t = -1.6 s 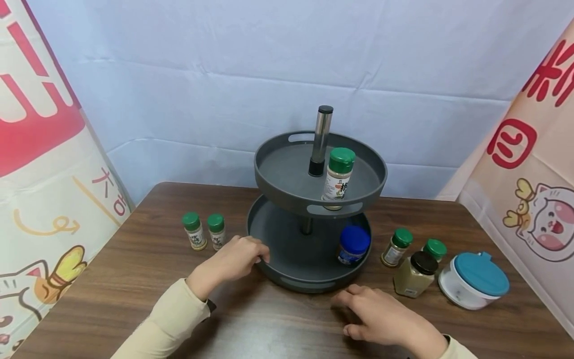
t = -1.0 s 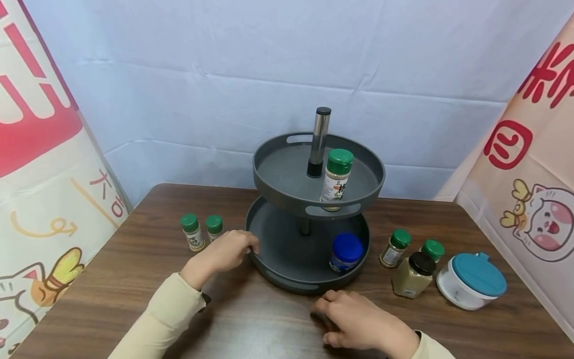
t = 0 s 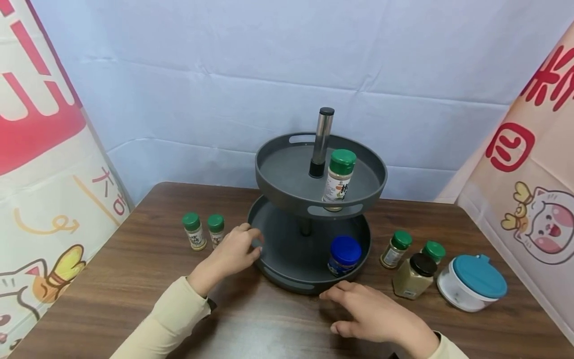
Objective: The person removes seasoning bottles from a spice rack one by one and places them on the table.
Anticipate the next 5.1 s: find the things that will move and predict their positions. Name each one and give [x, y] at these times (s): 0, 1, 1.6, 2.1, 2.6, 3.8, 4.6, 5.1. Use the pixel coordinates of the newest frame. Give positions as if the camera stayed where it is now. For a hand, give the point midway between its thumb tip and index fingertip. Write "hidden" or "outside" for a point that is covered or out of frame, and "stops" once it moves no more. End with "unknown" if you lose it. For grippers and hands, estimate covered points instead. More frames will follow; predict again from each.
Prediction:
blue-lidded seasoning jar: [344, 255] [344, 255] [344, 255] [341, 258] [341, 259] [368, 255] [385, 284] [388, 303]
right hand: [330, 313] [347, 289] [351, 258] [337, 252] [338, 253] [364, 248] [381, 278] [386, 295]

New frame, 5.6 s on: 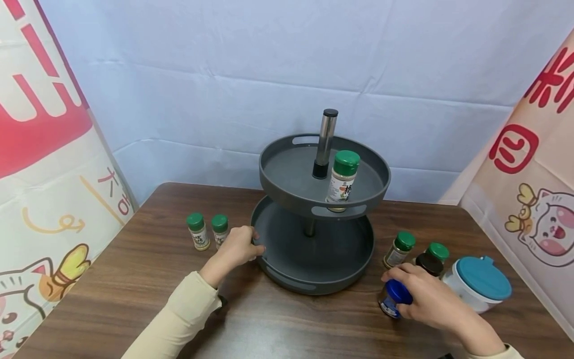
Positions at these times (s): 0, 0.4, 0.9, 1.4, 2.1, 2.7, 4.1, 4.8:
blue-lidded seasoning jar: [395, 298] [396, 298] [414, 300] stops
left hand: [268, 243] [269, 244] [269, 243] [269, 243] [269, 244] [270, 243] [273, 222] [286, 204]
right hand: [393, 294] [389, 288] [370, 273] [366, 266] [366, 268] [365, 270] stops

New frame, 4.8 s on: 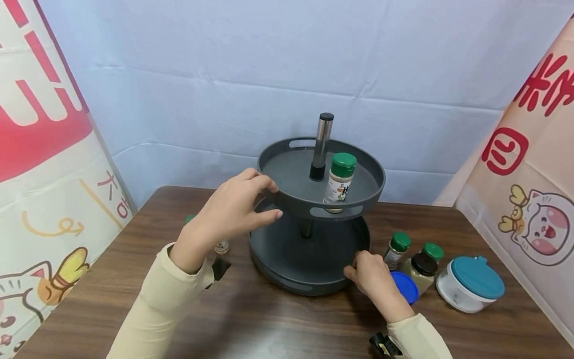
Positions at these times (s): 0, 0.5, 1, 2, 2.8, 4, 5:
green-capped seasoning bottle with white label: [339, 182] [339, 182] [339, 182] [340, 184] [338, 168] [277, 167] [231, 206]
left hand: [284, 205] [312, 184] [342, 168] [364, 172] [362, 154] [297, 151] [249, 199]

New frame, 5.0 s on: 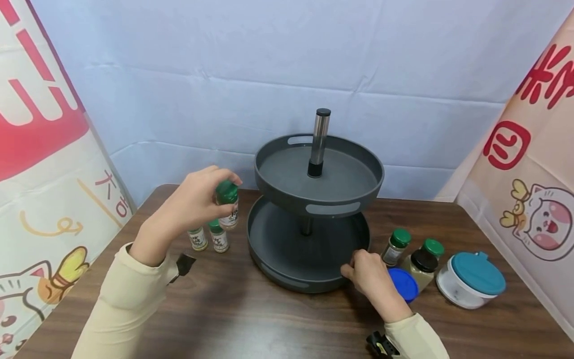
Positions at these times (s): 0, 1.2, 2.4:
green-capped seasoning bottle with white label: [228, 204] [202, 246] [201, 252]
left hand: [244, 197] [206, 239] [211, 243]

